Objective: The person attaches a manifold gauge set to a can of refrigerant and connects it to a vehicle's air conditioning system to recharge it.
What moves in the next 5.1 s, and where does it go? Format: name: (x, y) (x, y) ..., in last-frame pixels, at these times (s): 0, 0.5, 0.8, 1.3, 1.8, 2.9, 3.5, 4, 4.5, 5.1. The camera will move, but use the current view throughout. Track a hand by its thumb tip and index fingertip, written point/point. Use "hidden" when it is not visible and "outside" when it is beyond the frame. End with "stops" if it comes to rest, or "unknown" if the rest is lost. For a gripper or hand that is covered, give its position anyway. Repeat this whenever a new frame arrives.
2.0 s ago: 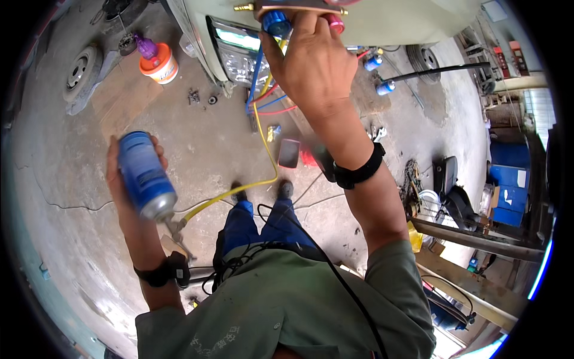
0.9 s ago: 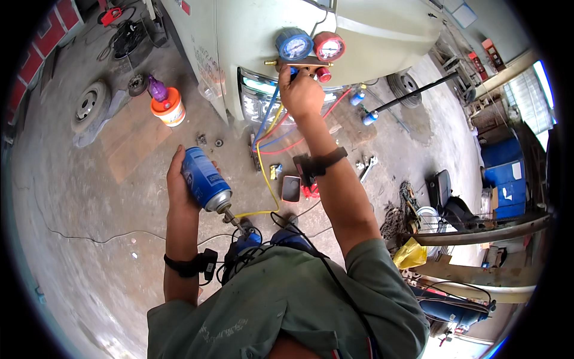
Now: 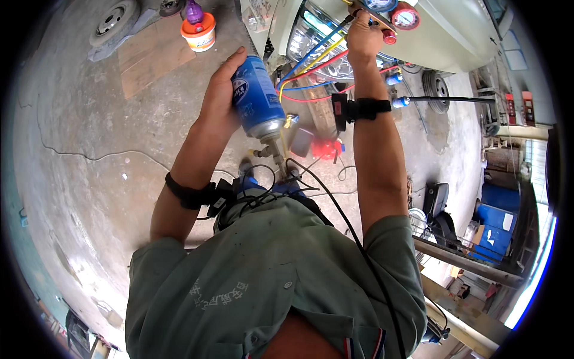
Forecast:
blue refrigerant can: (257, 97) (319, 124) (366, 121) (308, 120) (286, 114) (391, 169) (415, 202) (423, 210) (426, 209) (426, 220)
metal can tap valve with yellow hose: (275, 151) (303, 170) (337, 147) (251, 152) (233, 140) (391, 122) (425, 170) (432, 184) (439, 181) (440, 205)
left hand: (242, 47)/(258, 65) (345, 80)/(336, 89) (327, 147)/(333, 105) (285, 129)/(277, 100) (261, 117)/(262, 95) (411, 132)/(397, 135) (434, 179)/(423, 176) (432, 199)/(430, 189) (438, 195)/(437, 186) (436, 224)/(441, 205)
right hand: (360, 11)/(375, 14) (351, 95)/(319, 87) (392, 112)/(371, 100) (348, 46)/(369, 52) (347, 11)/(350, 29) (372, 183)/(402, 169) (400, 216)/(416, 200) (413, 228)/(414, 204) (409, 220)/(423, 203) (423, 227)/(409, 207)

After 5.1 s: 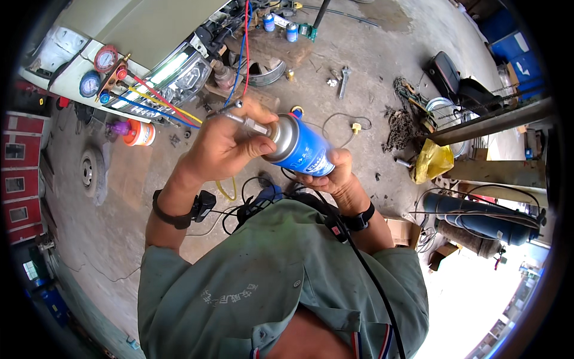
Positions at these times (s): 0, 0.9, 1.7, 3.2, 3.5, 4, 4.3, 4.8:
blue refrigerant can: (300, 147) (295, 132) (280, 112) (326, 125) (334, 138) (345, 144) (356, 147) (407, 174)
metal can tap valve with yellow hose: (251, 125) (232, 114) (215, 90) (311, 80) (337, 90) (353, 97) (355, 94) (310, 85)
left hand: (274, 153)/(271, 117) (259, 127)/(246, 112) (234, 87)/(236, 95) (329, 81)/(318, 95) (354, 95)/(341, 107) (371, 105)/(355, 114) (373, 103)/(359, 111) (328, 84)/(321, 96)
right hand: (332, 149)/(290, 143) (342, 146)/(303, 126) (317, 124)/(303, 100) (334, 150)/(355, 132) (374, 151)/(347, 142) (347, 164)/(375, 153) (368, 166)/(370, 150) (416, 183)/(405, 177)

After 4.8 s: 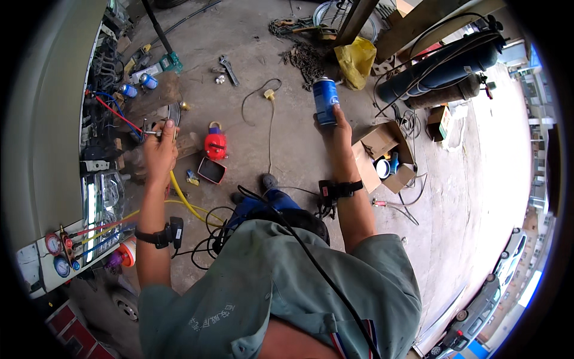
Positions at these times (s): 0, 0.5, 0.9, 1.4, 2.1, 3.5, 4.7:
blue refrigerant can: (326, 101) (343, 98) (356, 98) (331, 84) (255, 92) stops
blue refrigerant can: (148, 82) (148, 82) (148, 82) (148, 82) (148, 82) (150, 84) (96, 222)
metal can tap valve with yellow hose: (159, 134) (130, 146) (124, 153) (109, 155) (110, 145) (118, 179) (93, 254)
left hand: (169, 118)/(177, 130) (137, 132)/(146, 140) (127, 141)/(134, 148) (114, 140)/(120, 144) (113, 133)/(119, 135) (116, 172)/(124, 175) (83, 263)/(94, 244)
right hand: (338, 105)/(326, 107) (347, 100)/(336, 96) (351, 104)/(338, 95) (326, 65)/(325, 72) (306, 52)/(306, 56) (148, 85)/(148, 81) (116, 217)/(81, 223)

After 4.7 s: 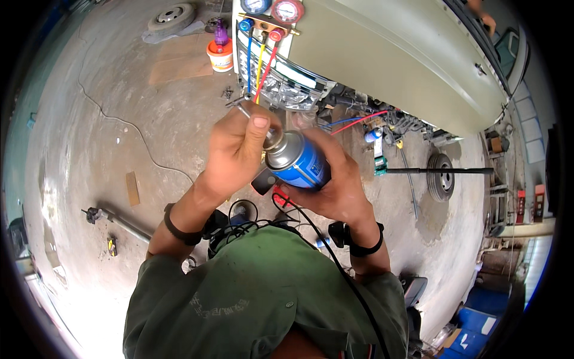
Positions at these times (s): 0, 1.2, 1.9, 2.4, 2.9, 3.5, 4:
blue refrigerant can: (299, 160) (314, 207) (300, 199) (307, 196) (325, 196) (336, 192) (340, 190)
metal can tap valve with yellow hose: (265, 131) (285, 161) (260, 151) (269, 155) (278, 153) (285, 150) (290, 151)
left hand: (262, 114)/(273, 130) (299, 158)/(298, 171) (263, 136)/(275, 155) (266, 139)/(280, 152) (280, 152)/(289, 144) (285, 147)/(295, 142) (294, 149)/(302, 151)
right hand: (291, 184)/(308, 130) (333, 210)/(294, 185) (326, 212)/(301, 171) (333, 215)/(315, 170) (354, 217)/(334, 175) (360, 216)/(351, 174) (362, 218)/(360, 173)

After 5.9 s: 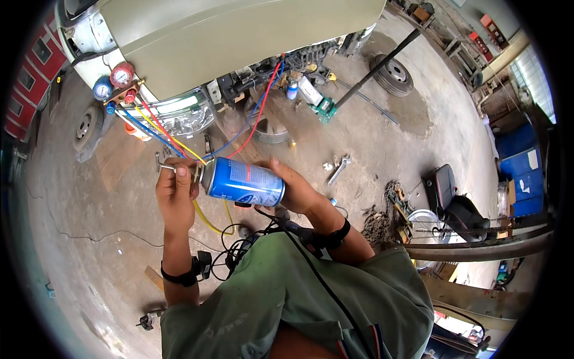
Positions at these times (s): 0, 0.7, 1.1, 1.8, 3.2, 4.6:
blue refrigerant can: (244, 182) (252, 169) (254, 171) (242, 176) (233, 162) (234, 170)
metal can tap valve with yellow hose: (184, 171) (200, 161) (200, 162) (185, 153) (187, 125) (184, 130)
left hand: (180, 165)/(191, 166) (195, 156)/(205, 156) (195, 153)/(205, 152) (186, 146)/(197, 149) (189, 114)/(195, 128) (188, 119)/(196, 134)
right hand: (268, 184)/(247, 180) (282, 173)/(260, 163) (287, 156)/(259, 163) (276, 179)/(252, 179) (255, 191)/(245, 162) (272, 159)/(236, 187)

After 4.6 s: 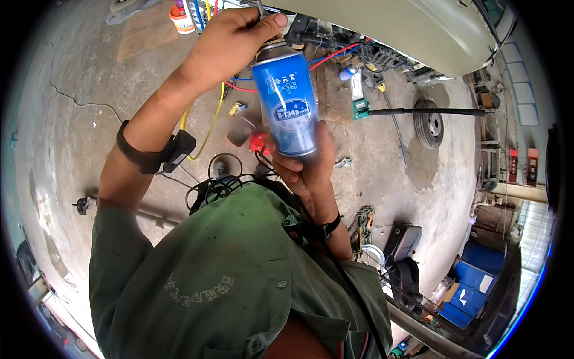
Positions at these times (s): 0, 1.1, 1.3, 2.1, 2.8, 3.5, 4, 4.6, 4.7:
blue refrigerant can: (286, 101) (287, 100) (288, 97) (292, 102) (296, 107) (313, 73) (270, 72) (243, 47) (251, 51)
metal can tap valve with yellow hose: (267, 29) (269, 27) (270, 25) (278, 31) (283, 32) (273, 22) (244, 124) (259, 86) (274, 80)
left hand: (285, 20)/(273, 41) (288, 32)/(286, 35) (284, 28)/(281, 35) (295, 30)/(283, 43) (294, 36)/(287, 45) (295, 40)/(297, 34) (236, 53)/(274, 80) (237, 25)/(258, 37) (250, 29)/(266, 41)
right hand: (333, 116)/(274, 118) (278, 137)/(299, 101) (284, 132)/(301, 99) (328, 122)/(277, 121) (340, 121)/(272, 120) (349, 77)/(302, 79) (304, 31)/(272, 36) (284, 117)/(278, 96) (293, 111)/(290, 91)

